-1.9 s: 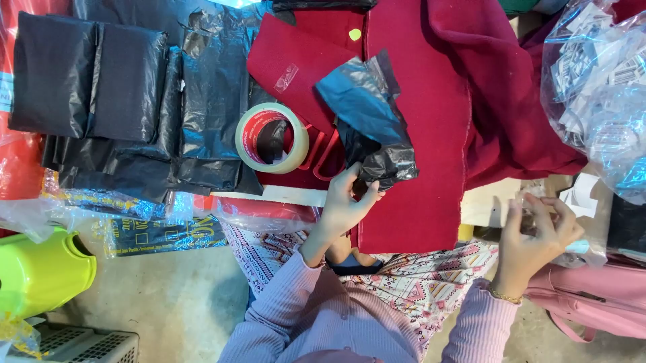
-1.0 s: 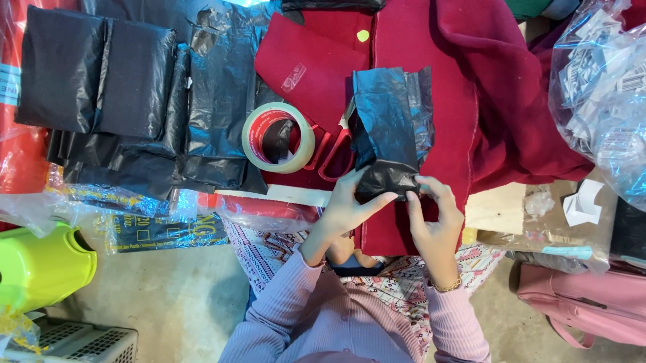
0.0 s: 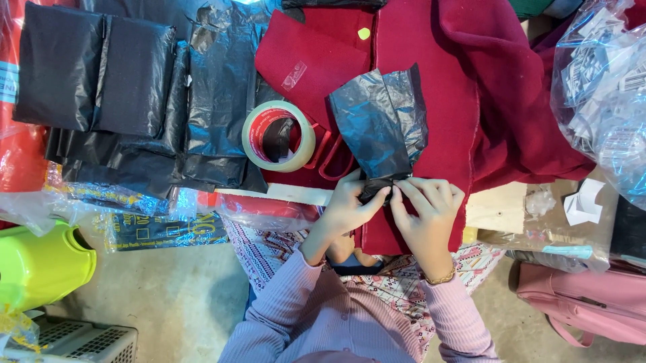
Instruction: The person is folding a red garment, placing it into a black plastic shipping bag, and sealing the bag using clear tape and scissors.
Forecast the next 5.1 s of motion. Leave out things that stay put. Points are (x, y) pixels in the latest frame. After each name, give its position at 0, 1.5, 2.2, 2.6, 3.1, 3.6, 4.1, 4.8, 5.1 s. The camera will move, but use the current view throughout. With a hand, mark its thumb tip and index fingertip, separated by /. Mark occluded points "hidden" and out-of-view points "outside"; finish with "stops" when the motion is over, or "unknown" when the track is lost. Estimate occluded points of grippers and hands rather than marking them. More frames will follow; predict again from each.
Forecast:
left hand: (383, 191)/(388, 195) (384, 194)/(385, 203) (384, 193)/(379, 210) (384, 191)/(383, 205) (384, 194)/(386, 203) (385, 191)/(387, 199) (384, 197)/(390, 199) (386, 189)/(393, 191) (385, 190)/(387, 200)
right hand: (394, 185)/(392, 181) (400, 186)/(396, 189) (393, 188)/(398, 180) (399, 185)/(396, 187) (396, 185)/(396, 187) (403, 182)/(399, 186) (408, 182)/(406, 187) (401, 184)/(401, 187) (392, 189)/(400, 182)

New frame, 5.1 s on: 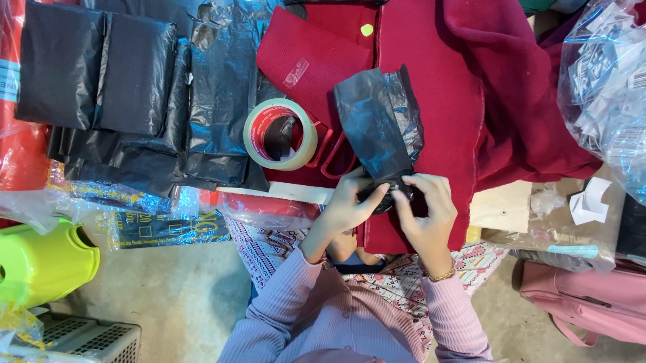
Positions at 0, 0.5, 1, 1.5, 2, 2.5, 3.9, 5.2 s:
black plastic bag: (374, 139) (373, 139) (391, 139) (381, 138) (385, 141) stops
black plastic bag: (406, 121) (407, 121) (419, 125) (413, 122) (418, 125) stops
crumpled wad of clear tape: (547, 201) (547, 201) (547, 201) (547, 201) (547, 201) (547, 201) (542, 197) (523, 185)
left hand: (386, 188)/(388, 198) (385, 191)/(383, 202) (383, 179)/(376, 209) (387, 169)/(381, 199) (384, 175)/(377, 200) (384, 179)/(382, 186) stops
right hand: (394, 187)/(402, 180) (410, 181)/(408, 183) (391, 190)/(398, 188) (415, 177)/(411, 182) (417, 182)/(423, 172) (599, 209)/(594, 214) (528, 203)/(545, 205) (539, 197)/(550, 189)

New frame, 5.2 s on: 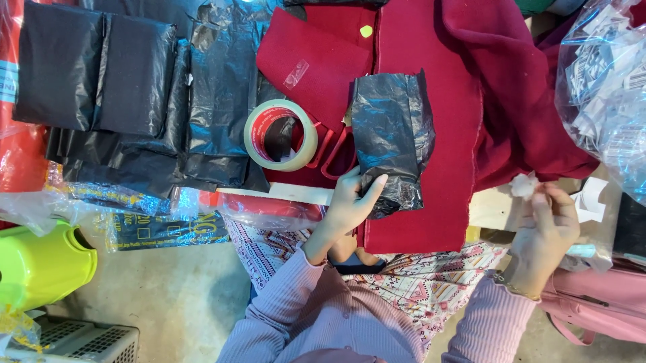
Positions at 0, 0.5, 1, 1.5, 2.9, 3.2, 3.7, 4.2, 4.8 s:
black plastic bag: (388, 144) (389, 144) (383, 142) (386, 141) (357, 158) (350, 156) (348, 159) (345, 160) (352, 169)
black plastic bag: (422, 129) (422, 129) (419, 128) (419, 126) (377, 111) (381, 114) (371, 113) (370, 111) (384, 112)
crumpled wad of clear tape: (524, 186) (502, 192) (543, 197) (567, 207) stops
left hand: (384, 180)/(384, 183) (384, 180)/(384, 184) (382, 179)/(382, 183) (385, 181)/(389, 176) (394, 199)/(395, 182) (396, 179)/(385, 164) (396, 176)/(375, 156) (395, 180)/(383, 169) (386, 172)/(372, 155)
right hand: (540, 198)/(551, 189) (495, 200)/(513, 190) (545, 211)/(562, 198) (560, 211)/(578, 197) (415, 173)/(411, 177) (403, 178)/(405, 181) (425, 174)/(420, 177) (405, 172)/(405, 177) (462, 173)/(452, 182)

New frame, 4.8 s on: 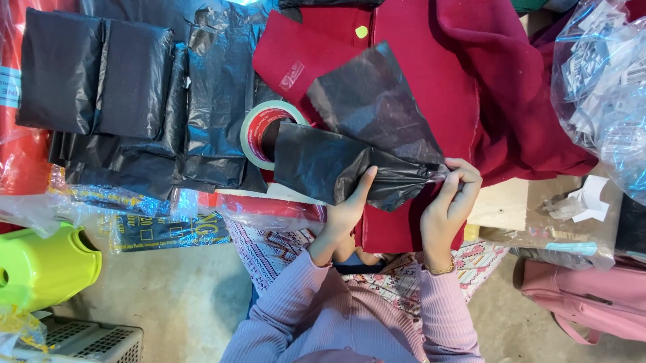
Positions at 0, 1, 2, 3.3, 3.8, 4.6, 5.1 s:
black plastic bag: (346, 169) (350, 171) (333, 158) (383, 156) stops
black plastic bag: (378, 113) (407, 112) (433, 128) (413, 130) (406, 128) (389, 124) (387, 117)
left hand: (382, 172)/(369, 156) (391, 182)/(377, 166) (363, 175)/(351, 162) (400, 193)/(426, 170) (404, 176)/(417, 170) (414, 172)/(401, 179) (394, 156)/(399, 161)
right hand: (457, 172)/(448, 181) (471, 197)/(426, 180) (464, 173)/(460, 165) (407, 190)/(417, 188) (421, 183)/(419, 190) (415, 185)/(409, 187) (402, 182)/(410, 175)

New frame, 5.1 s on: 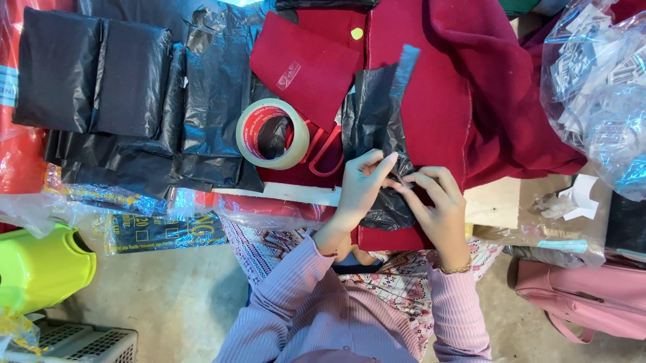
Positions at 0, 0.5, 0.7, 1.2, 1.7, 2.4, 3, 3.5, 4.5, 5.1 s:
black plastic bag: (384, 119) (369, 118) (368, 121) (362, 129) (359, 129) (359, 125) (373, 119) (372, 120) (372, 115) (370, 115)
left hand: (391, 157)/(396, 162) (399, 162)/(401, 161) (397, 164)/(398, 157) (393, 164)/(393, 155) (390, 163)/(390, 157) (406, 169)/(405, 165) (411, 165)/(406, 171) (401, 165)/(398, 172) (403, 155)/(401, 165) (397, 152)/(396, 161)
right hand: (399, 182)/(406, 176) (407, 178)/(408, 176) (416, 175)/(411, 175) (427, 172)/(421, 172) (435, 165)/(427, 168) (436, 172)/(424, 168) (414, 217)/(414, 170) (427, 171)/(425, 175) (438, 174)/(432, 178) (397, 177)/(427, 164)

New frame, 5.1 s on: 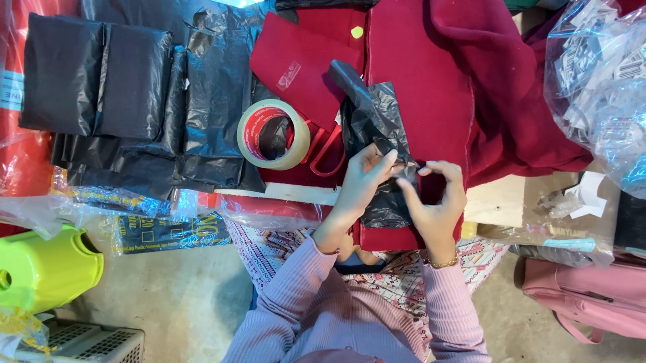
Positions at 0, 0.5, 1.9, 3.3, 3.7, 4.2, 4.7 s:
black plastic bag: (370, 115) (371, 117) (373, 117) (367, 122) (358, 124) (356, 123) (365, 120)
small strip of clear tape: (410, 171) (405, 173) (433, 171) (456, 168) (498, 182) (562, 207) (560, 209)
left hand: (398, 152)/(397, 161) (393, 152)/(391, 163) (409, 161)/(405, 160) (397, 170)/(395, 162) (387, 168)/(388, 164) (388, 168)/(391, 164) (406, 171)/(408, 165)
right hand: (398, 178)/(429, 164) (417, 182)/(428, 157) (442, 172)/(446, 169) (483, 169)/(475, 175) (514, 190)/(513, 184) (565, 213)/(564, 201) (553, 213)/(568, 197)

